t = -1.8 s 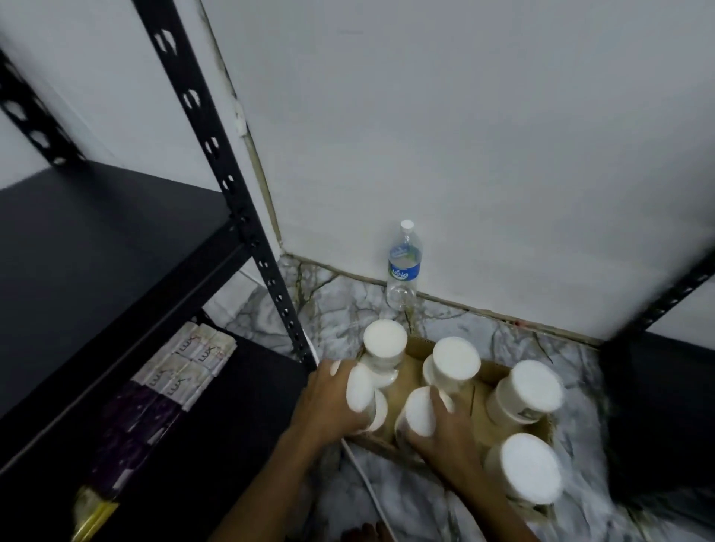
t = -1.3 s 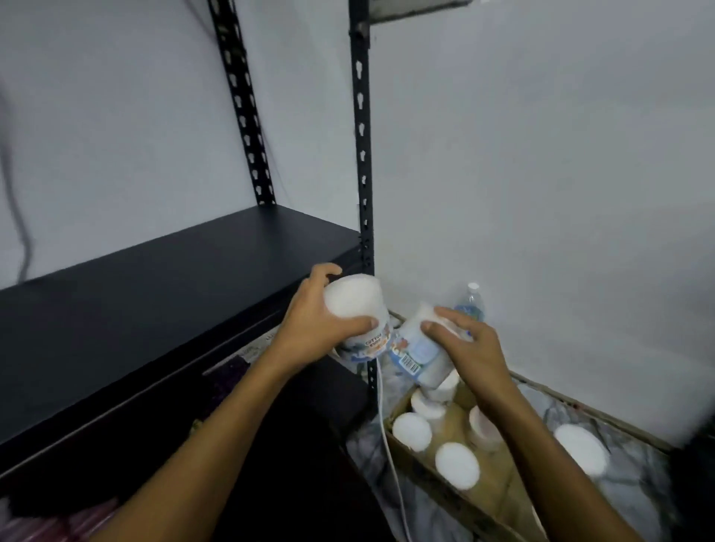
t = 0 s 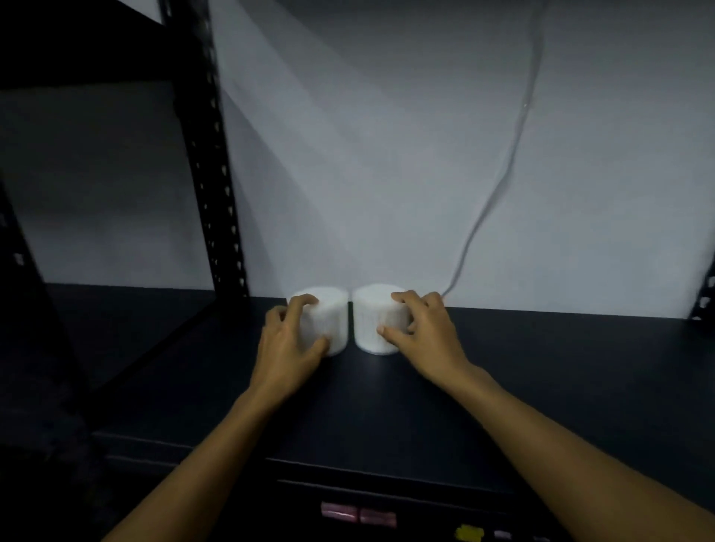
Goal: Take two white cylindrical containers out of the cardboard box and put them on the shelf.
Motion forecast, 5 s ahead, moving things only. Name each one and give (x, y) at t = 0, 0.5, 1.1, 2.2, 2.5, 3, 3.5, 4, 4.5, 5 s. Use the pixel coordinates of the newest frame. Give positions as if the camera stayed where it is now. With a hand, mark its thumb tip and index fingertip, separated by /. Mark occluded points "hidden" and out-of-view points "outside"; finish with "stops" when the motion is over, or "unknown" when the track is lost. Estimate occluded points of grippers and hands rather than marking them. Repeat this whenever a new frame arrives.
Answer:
white cotton bud tub: (322, 321) (265, 293) (262, 280) stops
white cotton bud tub: (380, 318) (316, 293) (311, 282) stops
left hand: (328, 339)/(318, 302) (269, 301)/(241, 284) (273, 338)/(269, 344) outside outside outside outside outside outside outside/(550, 516)
right hand: (380, 327)/(393, 293) (315, 308)/(328, 272) (352, 347)/(352, 327) outside outside unknown

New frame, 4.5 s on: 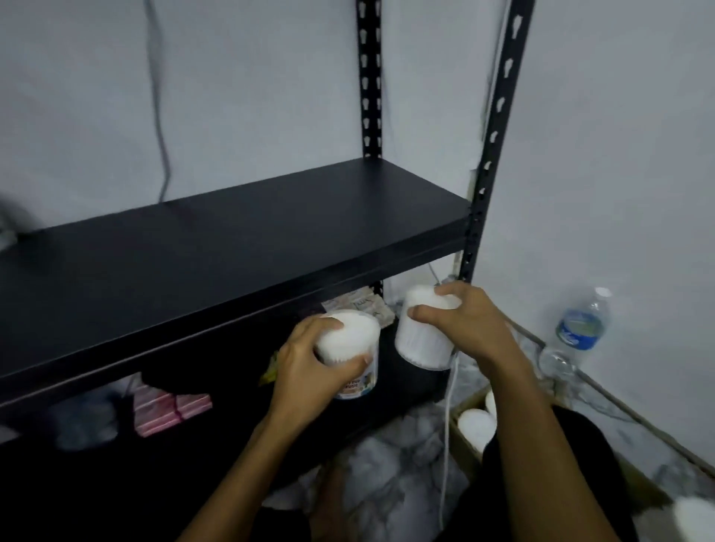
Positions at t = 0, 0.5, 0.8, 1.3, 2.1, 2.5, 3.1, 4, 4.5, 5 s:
white cotton bud tub: (350, 352) (131, 345) outside outside outside outside outside stops
white cotton bud tub: (428, 326) (266, 291) (136, 287) (26, 269) outside outside outside stops
left hand: (367, 360)/(345, 329) (145, 336)/(119, 301) outside outside outside outside outside (519, 451)/(519, 436) (522, 512)/(521, 497) (549, 521)/(554, 477)
right hand: (409, 308)/(432, 290) (278, 275)/(293, 234) (123, 283)/(151, 232) (18, 270)/(22, 237) outside outside (8, 294)/(4, 273) (624, 526)/(626, 531) outside outside

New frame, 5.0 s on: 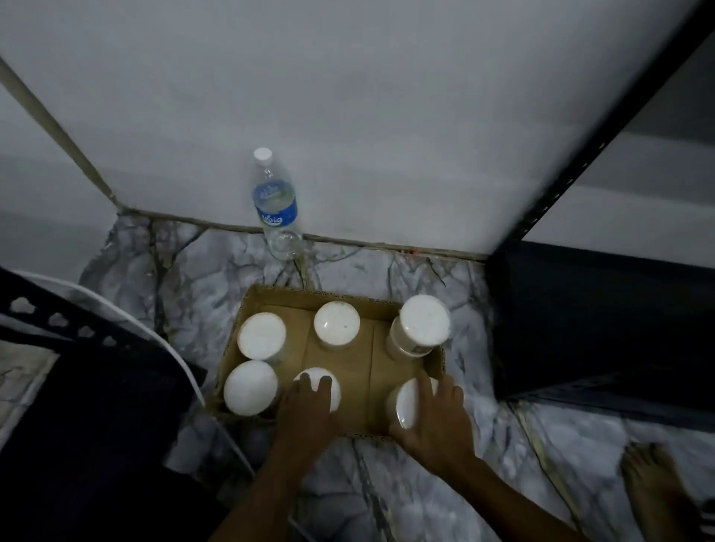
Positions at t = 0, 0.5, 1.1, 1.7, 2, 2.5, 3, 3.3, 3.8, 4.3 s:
white cotton bud tub: (317, 390) (319, 393) (325, 399) outside hidden hidden hidden hidden hidden hidden
white cotton bud tub: (416, 405) (416, 404) (418, 407) outside hidden hidden hidden hidden hidden hidden
left hand: (343, 418)/(328, 375) (343, 410)/(339, 367) (353, 434)/(338, 374) outside/(34, 502) unknown
right hand: (389, 424)/(419, 370) (388, 425)/(416, 378) (388, 424)/(419, 371) outside/(201, 397) unknown

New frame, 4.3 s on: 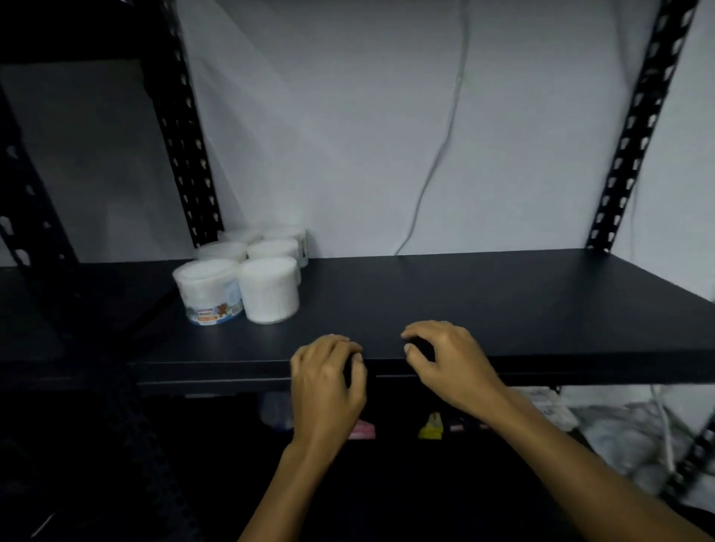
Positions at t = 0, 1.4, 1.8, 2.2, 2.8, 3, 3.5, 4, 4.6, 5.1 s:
white cotton bud tub: hidden outside outside outside outside outside outside (520, 305) (338, 272) (336, 260)
white cotton bud tub: hidden outside outside outside outside outside outside (539, 299) (365, 264) (357, 253)
left hand: (357, 357)/(362, 354) outside outside outside outside outside outside (545, 302)/(512, 277) (354, 264)/(340, 265) (477, 309)/(468, 307)
right hand: (405, 344)/(400, 332) outside outside outside outside outside outside (559, 303)/(570, 264) (398, 281)/(388, 243) (540, 315)/(531, 295)

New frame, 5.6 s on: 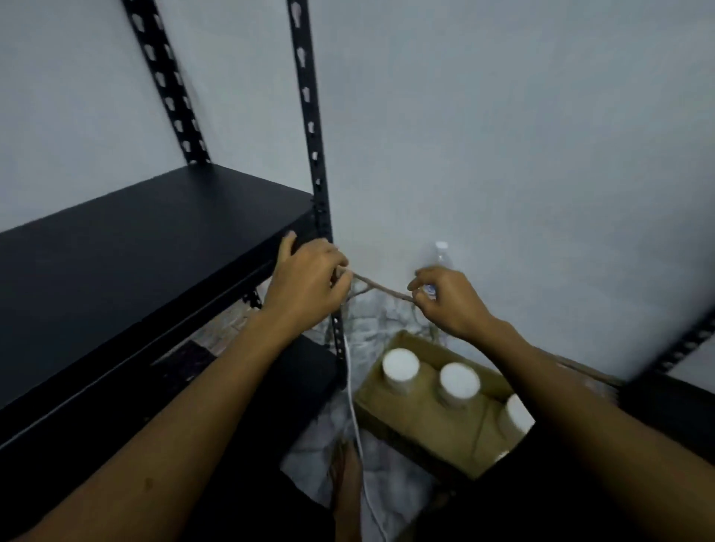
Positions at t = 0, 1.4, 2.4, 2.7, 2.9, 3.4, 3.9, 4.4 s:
white cotton bud tub: (458, 384) (458, 395) (410, 360) (375, 318) (362, 286) (208, 214) outside outside
white cotton bud tub: hidden (506, 462) (457, 380) (431, 329) (424, 291) (298, 210) (26, 275) outside
left hand: (345, 274)/(341, 272) (452, 411)/(466, 386) (428, 378)/(413, 345) (391, 337)/(379, 305) (377, 302)/(365, 263) (245, 215)/(196, 178) outside outside
right hand: (419, 294)/(410, 292) (487, 467)/(506, 445) (438, 384)/(469, 366) (424, 344)/(439, 309) (416, 307)/(426, 265) (288, 206)/(295, 175) (26, 243)/(33, 224) outside

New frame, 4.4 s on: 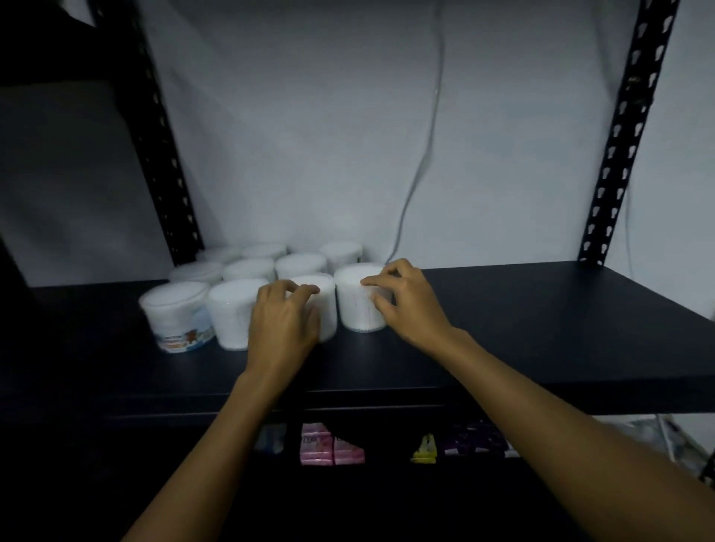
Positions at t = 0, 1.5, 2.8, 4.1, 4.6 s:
white cotton bud tub: (313, 306) (291, 286) stops
white cotton bud tub: (362, 296) (346, 281) stops
left hand: (310, 312)/(310, 292) (537, 340)/(526, 345) outside outside outside
right hand: (375, 295)/(363, 280) (603, 364)/(589, 356) outside outside outside

